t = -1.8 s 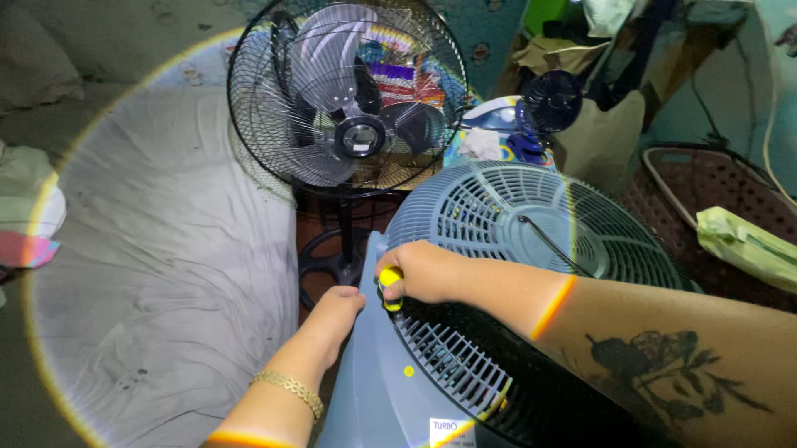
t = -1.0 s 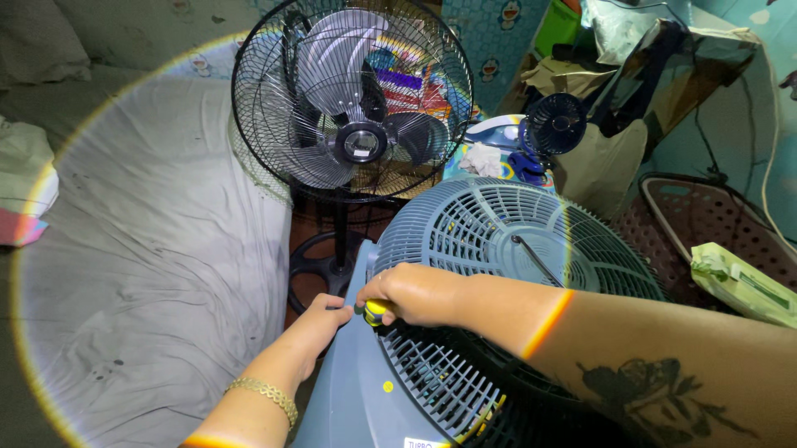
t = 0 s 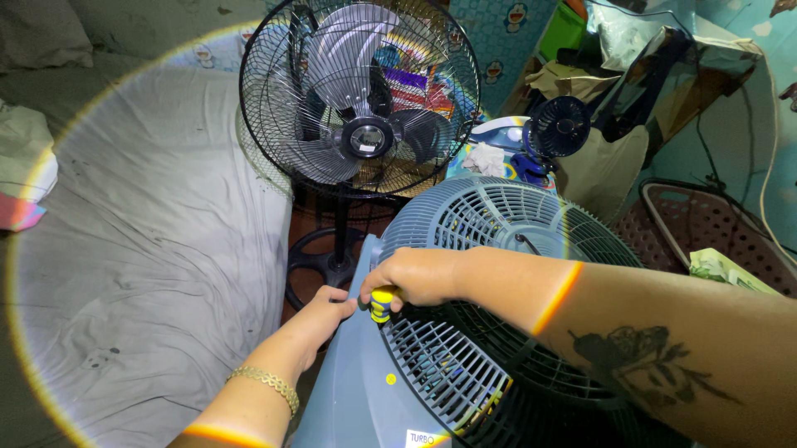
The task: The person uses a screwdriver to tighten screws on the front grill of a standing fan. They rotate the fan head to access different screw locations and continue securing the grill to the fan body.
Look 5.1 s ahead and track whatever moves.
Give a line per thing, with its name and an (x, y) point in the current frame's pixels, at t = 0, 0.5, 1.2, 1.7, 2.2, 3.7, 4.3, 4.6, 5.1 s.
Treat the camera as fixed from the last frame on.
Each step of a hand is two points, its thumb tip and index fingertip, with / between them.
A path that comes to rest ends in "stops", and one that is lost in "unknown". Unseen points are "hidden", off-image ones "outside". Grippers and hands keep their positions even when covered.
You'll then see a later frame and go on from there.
blue plastic turbo fan: (519, 309) (519, 311) (516, 305) (529, 315) (515, 313) (469, 313) (485, 301) (498, 296) (514, 303)
stubby yellow and blue screwdriver: (381, 306) (380, 304) (441, 297) (448, 308) (478, 297) (642, 287) (649, 267) (664, 265) (722, 247)
right hand: (394, 310)/(364, 301) (397, 304)/(362, 303) (443, 309)/(451, 291) (444, 318)/(445, 300) (500, 290)/(486, 281) (643, 277)/(626, 282) (645, 257)/(630, 268) (659, 248)/(640, 261) (703, 247)/(678, 247)

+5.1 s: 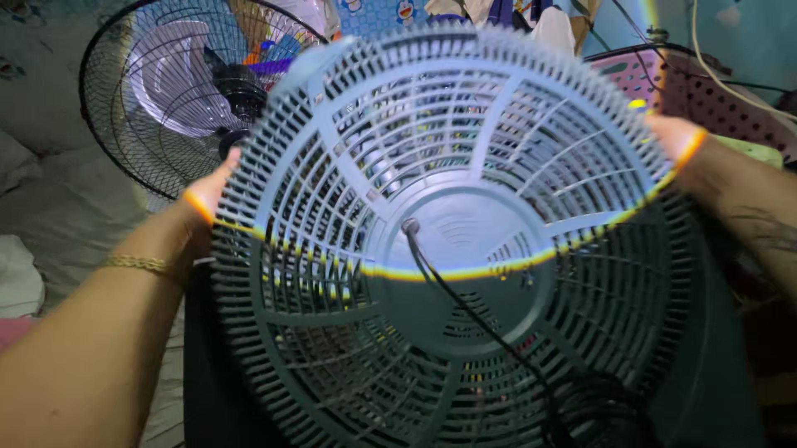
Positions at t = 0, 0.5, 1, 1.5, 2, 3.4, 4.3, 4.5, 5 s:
blue plastic turbo fan: (455, 261) (447, 121) (443, 135) (437, 160) (438, 167) (418, 174) (425, 195) (421, 191) (406, 186)
stubby yellow and blue screwdriver: (639, 108) (680, 19) outside outside outside (744, 212) (707, 250) (711, 251) (699, 261)
left hand: (235, 154)/(271, 182) outside outside (136, 33)/(214, 70) (182, 79)/(224, 121) (651, 64)/outside (639, 64)/outside (647, 63)/outside (650, 64)/outside
right hand: (621, 117)/(599, 128) outside outside outside outside/(611, 22) (744, 215)/(727, 207) (703, 269)/(701, 230) (703, 272)/(706, 234) (689, 288)/(705, 237)

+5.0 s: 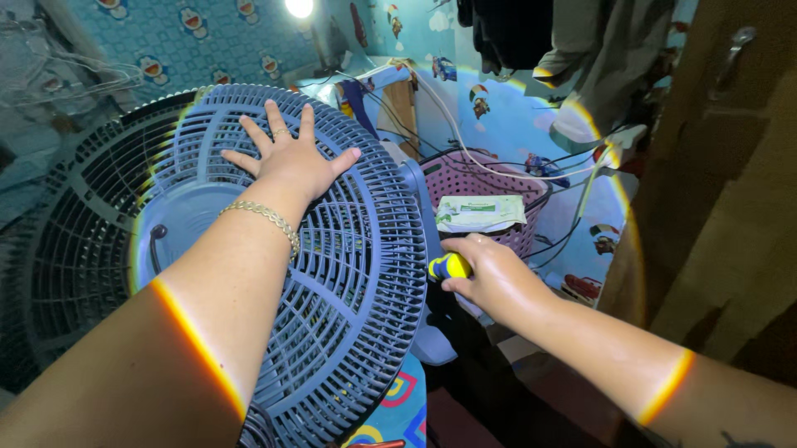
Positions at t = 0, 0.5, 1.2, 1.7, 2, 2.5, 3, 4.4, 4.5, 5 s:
blue plastic turbo fan: (222, 268) (219, 268) (220, 265) (218, 267) (221, 268) (216, 262) (223, 257) (278, 243) (271, 247) (251, 256)
stubby yellow and blue screwdriver: (446, 266) (442, 265) (446, 259) (439, 268) (439, 273) (438, 281) (450, 280) (459, 281) (468, 265) (460, 236)
left hand: (360, 155)/(306, 106) (360, 158)/(310, 109) (362, 158)/(311, 109) (361, 161)/(311, 107) (361, 161)/(311, 108) (361, 163)/(313, 106) (357, 151)/(308, 96) (346, 116)/(315, 104) (342, 116)/(314, 105) (328, 122)/(295, 107)
right hand: (446, 287)/(444, 249) (441, 280)/(438, 253) (434, 271)/(452, 249) (438, 290)/(449, 261) (432, 291)/(436, 262) (443, 300)/(442, 274) (440, 276)/(446, 280) (446, 288)/(442, 294) (456, 278)/(461, 282) (460, 247)/(460, 234)

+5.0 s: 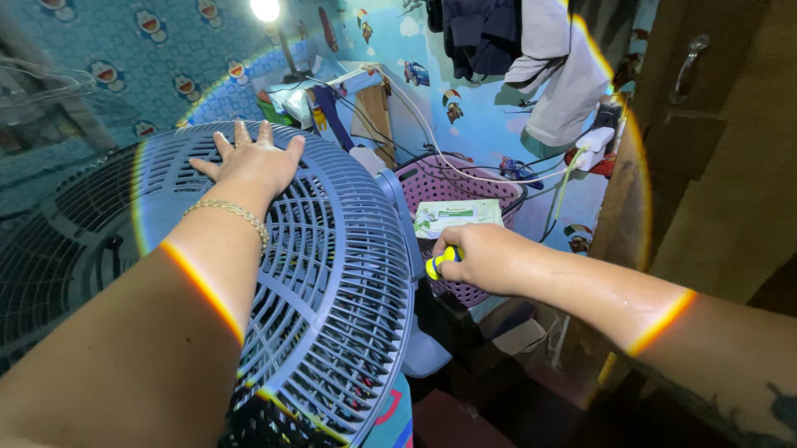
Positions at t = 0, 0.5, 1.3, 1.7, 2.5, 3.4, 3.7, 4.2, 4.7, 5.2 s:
stubby yellow and blue screwdriver: (442, 261) (428, 264) (403, 272) (402, 280) (405, 269) (411, 271) (413, 267) (413, 270) (418, 263) (411, 266)
right hand: (441, 274)/(442, 259) (432, 277)/(425, 257) (410, 282)/(408, 252) (424, 281)/(401, 270) (399, 289)/(400, 257) (414, 292)/(397, 253) (406, 292)/(393, 245) (421, 283)/(406, 254) (414, 278)/(410, 243) (419, 277)/(405, 238)

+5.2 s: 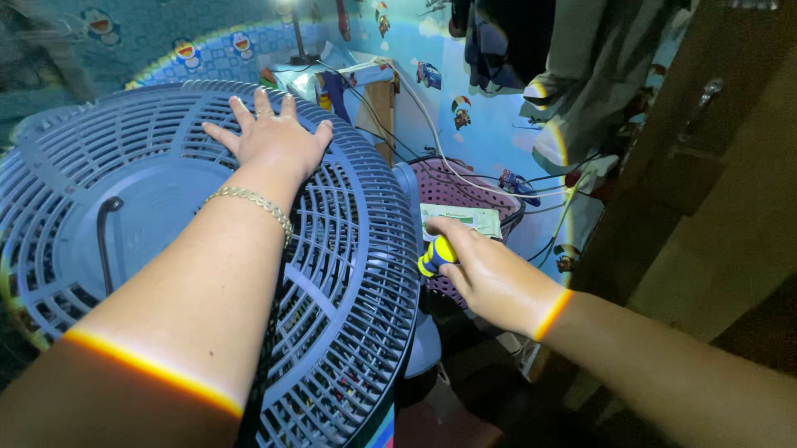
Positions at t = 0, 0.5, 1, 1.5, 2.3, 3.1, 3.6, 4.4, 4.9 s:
left hand: (325, 129)/(285, 95) (324, 130)/(284, 95) (324, 130)/(282, 94) (324, 129)/(283, 96) (322, 131)/(283, 97) (322, 130)/(283, 97) (322, 129)/(281, 97) (323, 127)/(282, 96) (303, 116)/(288, 94)
right hand: (443, 268)/(431, 226) (417, 268)/(431, 233) (435, 265)/(425, 219) (450, 273)/(416, 241) (438, 276)/(423, 237) (444, 266)/(438, 209) (436, 275)/(429, 247) (464, 273)/(430, 247) (446, 276)/(442, 237)

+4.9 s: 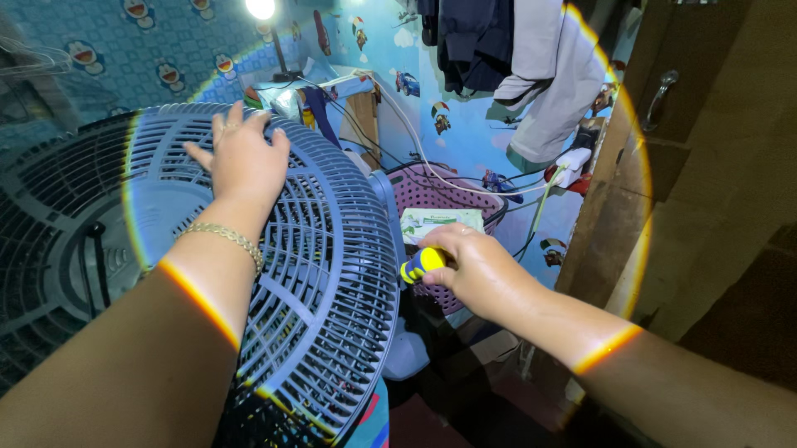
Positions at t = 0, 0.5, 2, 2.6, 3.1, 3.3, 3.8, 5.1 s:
blue plastic turbo fan: (202, 274) (184, 301) stops
stubby yellow and blue screwdriver: (422, 264) (436, 256) (432, 278) (423, 286) (425, 285) (421, 287) (410, 286) hidden
left hand: (283, 136)/(268, 116) (417, 235)/(422, 232) (379, 308)/(383, 282) (377, 308)/(381, 289) (377, 305)/(381, 288) (378, 305)/(383, 288) (379, 304)/(382, 284) (381, 291)/(385, 262)
right hand: (424, 280)/(419, 243) (422, 268)/(418, 254) (448, 291)/(423, 258) (435, 302)/(425, 291) (438, 298)/(426, 290) (432, 301)/(422, 293) (413, 297)/(394, 278) (409, 298)/(396, 291)

